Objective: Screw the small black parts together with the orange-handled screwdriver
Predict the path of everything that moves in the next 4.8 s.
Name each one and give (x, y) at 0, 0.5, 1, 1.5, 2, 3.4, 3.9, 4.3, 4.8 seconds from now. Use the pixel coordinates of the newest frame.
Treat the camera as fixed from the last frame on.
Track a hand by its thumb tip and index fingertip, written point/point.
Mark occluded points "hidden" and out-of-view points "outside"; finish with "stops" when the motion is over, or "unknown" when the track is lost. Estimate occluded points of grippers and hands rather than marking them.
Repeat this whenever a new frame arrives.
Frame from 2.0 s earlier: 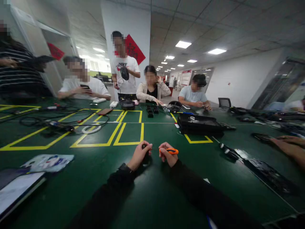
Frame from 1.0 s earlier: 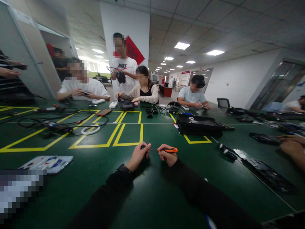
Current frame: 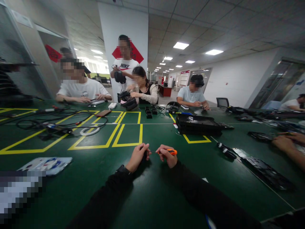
right hand: (161, 150)/(157, 153) (160, 151)/(161, 151) (159, 150)/(158, 150) (159, 154)/(158, 153) (161, 147)/(161, 147) (162, 146)/(159, 147) (160, 154)/(161, 152) stops

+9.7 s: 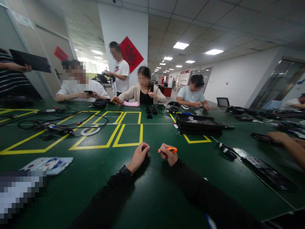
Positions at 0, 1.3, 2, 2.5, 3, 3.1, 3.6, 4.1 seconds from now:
orange-handled screwdriver: (166, 150) (164, 149) (158, 149) (157, 152) stops
left hand: (150, 146)/(150, 149) (153, 150)/(154, 153) (148, 149)/(147, 148) (151, 152)/(149, 148) stops
right hand: (162, 147)/(160, 153) (161, 152)/(162, 152) (158, 150)/(158, 147) (157, 154)/(156, 150) (159, 156)/(157, 151) (159, 156)/(157, 151) (160, 155)/(158, 152) (156, 157)/(156, 156)

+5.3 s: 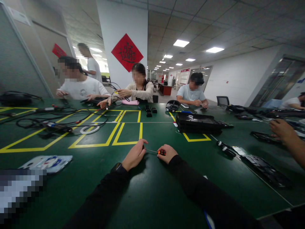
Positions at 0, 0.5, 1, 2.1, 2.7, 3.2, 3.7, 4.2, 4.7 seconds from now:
small black plastic part: (143, 148) (143, 151) (142, 153) (137, 150) stops
left hand: (145, 149)/(148, 143) (160, 162)/(163, 154) (149, 159)/(146, 154) (143, 150)/(143, 149) (148, 154)/(144, 151) stops

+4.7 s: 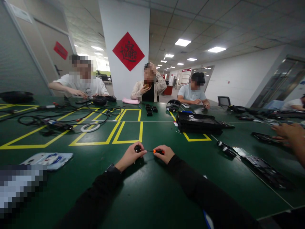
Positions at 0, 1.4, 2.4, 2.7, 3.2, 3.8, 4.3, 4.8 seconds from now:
small black plastic part: (138, 149) (145, 155) (152, 155) (152, 155) (153, 149) (152, 150) (151, 150) (153, 148)
left hand: (147, 151)/(144, 150) (151, 159)/(150, 156) (155, 151)/(157, 149) (154, 150)/(156, 151) (152, 149)/(154, 154) (155, 153)/(152, 152) (155, 152)/(154, 149) (153, 151)/(152, 142)
right hand: (156, 154)/(154, 151) (158, 155)/(157, 152) (153, 161)/(150, 146) (149, 164)/(149, 146) (151, 159)/(154, 140) (152, 157)/(154, 141) (154, 158)/(153, 141) (156, 152)/(157, 145)

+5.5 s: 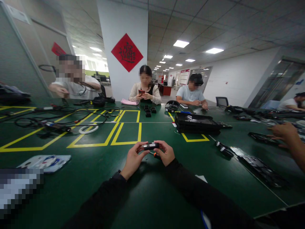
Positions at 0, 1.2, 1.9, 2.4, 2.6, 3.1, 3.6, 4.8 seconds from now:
small black plastic part: (150, 146) (172, 140) (221, 149) (224, 154) stops
left hand: (149, 151)/(148, 143) (147, 150)/(146, 145) (146, 158)/(145, 158) (152, 157)/(152, 158) (156, 157)/(158, 160) (153, 154)/(154, 159) (156, 158)/(161, 164) (162, 166)/(165, 174)
right hand: (155, 149)/(155, 142) (167, 138)/(168, 133) (218, 151)/(219, 148) (189, 149)/(187, 149) (159, 160)/(156, 157) (154, 156)/(153, 155) (173, 148)/(172, 148) (215, 151)/(216, 147)

